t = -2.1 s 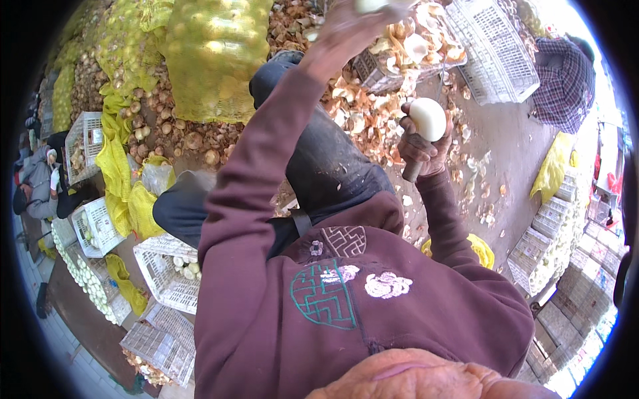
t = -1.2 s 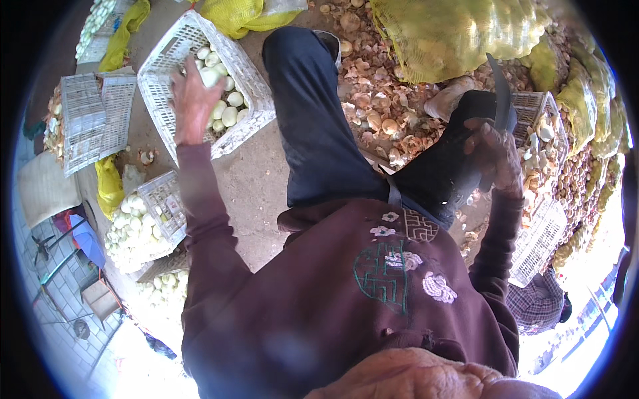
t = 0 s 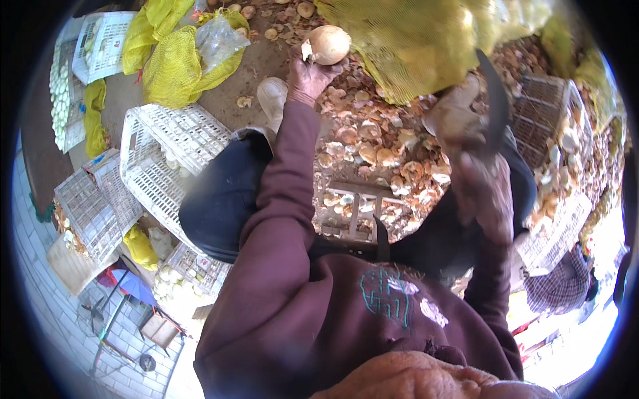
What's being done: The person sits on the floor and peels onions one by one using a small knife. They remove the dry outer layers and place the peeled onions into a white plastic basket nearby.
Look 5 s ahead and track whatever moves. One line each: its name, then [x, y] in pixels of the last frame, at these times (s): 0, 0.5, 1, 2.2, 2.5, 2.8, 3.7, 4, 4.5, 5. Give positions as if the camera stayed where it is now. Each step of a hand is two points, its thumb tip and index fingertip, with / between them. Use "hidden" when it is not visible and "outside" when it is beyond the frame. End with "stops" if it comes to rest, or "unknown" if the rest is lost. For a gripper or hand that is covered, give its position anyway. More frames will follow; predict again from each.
curved knife with wooden handle: [496, 108] [504, 214] [475, 269] [448, 266] [447, 273] [446, 284] [491, 282] [529, 315] [562, 258] [510, 296]
large onion: [327, 45] [460, 232] [432, 257] [402, 289] [401, 293] [399, 306] [410, 317] [447, 314] [474, 329] [462, 319]
left hand: [302, 41]/[330, 34] [439, 266]/[460, 185] [420, 283]/[433, 222] [400, 307]/[412, 259] [380, 315]/[411, 252] [377, 320]/[424, 272] [405, 337]/[438, 292] [439, 334]/[459, 284] [457, 335]/[501, 319] [452, 338]/[477, 291]
right hand: [467, 154]/[453, 147] [473, 236]/[444, 218] [450, 288]/[466, 270] [457, 279]/[462, 277] [461, 280]/[461, 279] [460, 279]/[464, 282] [456, 296]/[438, 283] [477, 310]/[482, 288] [555, 246]/[550, 233] [480, 308]/[469, 279]

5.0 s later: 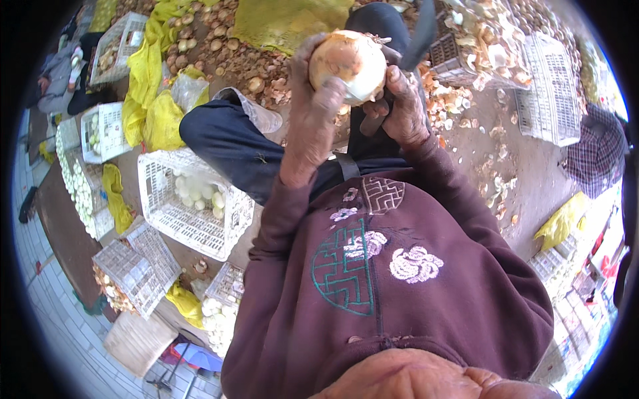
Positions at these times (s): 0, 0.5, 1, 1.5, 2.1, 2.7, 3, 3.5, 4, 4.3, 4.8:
curved knife with wooden handle: [417, 45] [389, 62] [494, 45] [383, 84] [370, 82] [514, 53] [450, 60] [397, 86] [351, 74] [368, 60] [398, 52]
large onion: [347, 67] [329, 95] [344, 74] [352, 90] [361, 97] [422, 108] [413, 72] [337, 72] [337, 87] [343, 86] [342, 99]
left hand: [354, 86]/[325, 39] [351, 122]/[321, 65] [326, 82]/[357, 56] [329, 91]/[364, 75] [341, 102]/[363, 87] [417, 116]/[415, 78] [428, 112]/[405, 32] [320, 76]/[332, 61] [336, 85]/[337, 75] [358, 92]/[339, 77] [352, 108]/[337, 81]
right hand: [390, 68]/[370, 70] [393, 39]/[376, 49] [473, 67]/[474, 53] [401, 106]/[389, 79] [394, 104]/[391, 84] [486, 60]/[493, 53] [454, 75]/[412, 63] [402, 100]/[397, 67] [387, 89]/[361, 59] [373, 84]/[361, 68] [374, 84]/[369, 77]

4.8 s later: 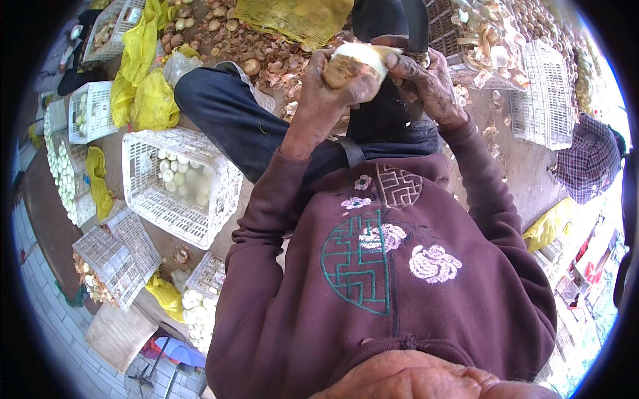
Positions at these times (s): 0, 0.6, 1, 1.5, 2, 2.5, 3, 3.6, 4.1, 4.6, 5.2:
curved knife with wooden handle: [417, 32] [462, 42] [481, 28] [503, 27] [363, 49] [337, 38] [379, 20] [422, 16] [459, 28] [466, 24] [456, 62]
large onion: [355, 71] [371, 83] [364, 79] [366, 46] [331, 50] [328, 61] [321, 61] [331, 52] [351, 42] [354, 48] [361, 49]
left hand: [368, 79]/[351, 55] [382, 102]/[361, 49] [370, 88]/[362, 47] [341, 35]/[368, 29] [292, 42]/[324, 28] [307, 57]/[323, 40] [315, 56]/[310, 49] [333, 53]/[322, 32] [337, 50]/[354, 24] [340, 59]/[364, 30] [315, 55]/[363, 29]
right hand: [391, 58]/[384, 54] [436, 58]/[426, 56] [453, 48]/[438, 43] [473, 40]/[470, 29] [388, 68]/[374, 36] [358, 57]/[342, 32] [348, 60]/[343, 41] [372, 34]/[368, 28] [443, 46]/[415, 29] [457, 71]/[430, 62] [437, 73]/[427, 71]

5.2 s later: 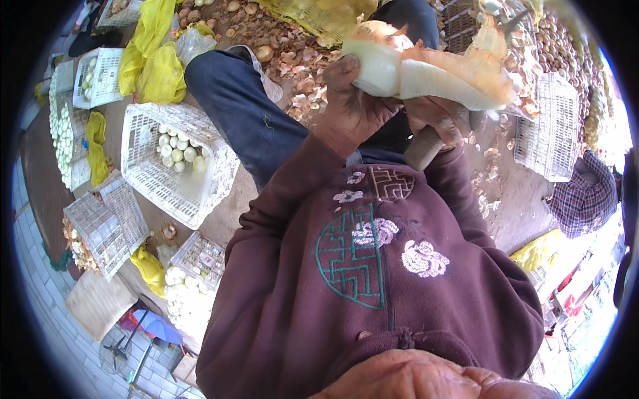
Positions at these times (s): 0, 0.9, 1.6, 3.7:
curved knife with wooden handle: [469, 85] [520, 45] [386, 70] [555, 92]
large onion: [376, 60] [365, 50] [361, 63] [431, 166]
left hand: [330, 60]/[382, 39] [325, 36]/[383, 39] [349, 54]/[371, 49] [438, 184]/[442, 154]
right hand: [448, 91]/[438, 89] [487, 57]/[485, 54] [398, 70]/[397, 51] [510, 78]/[526, 78]

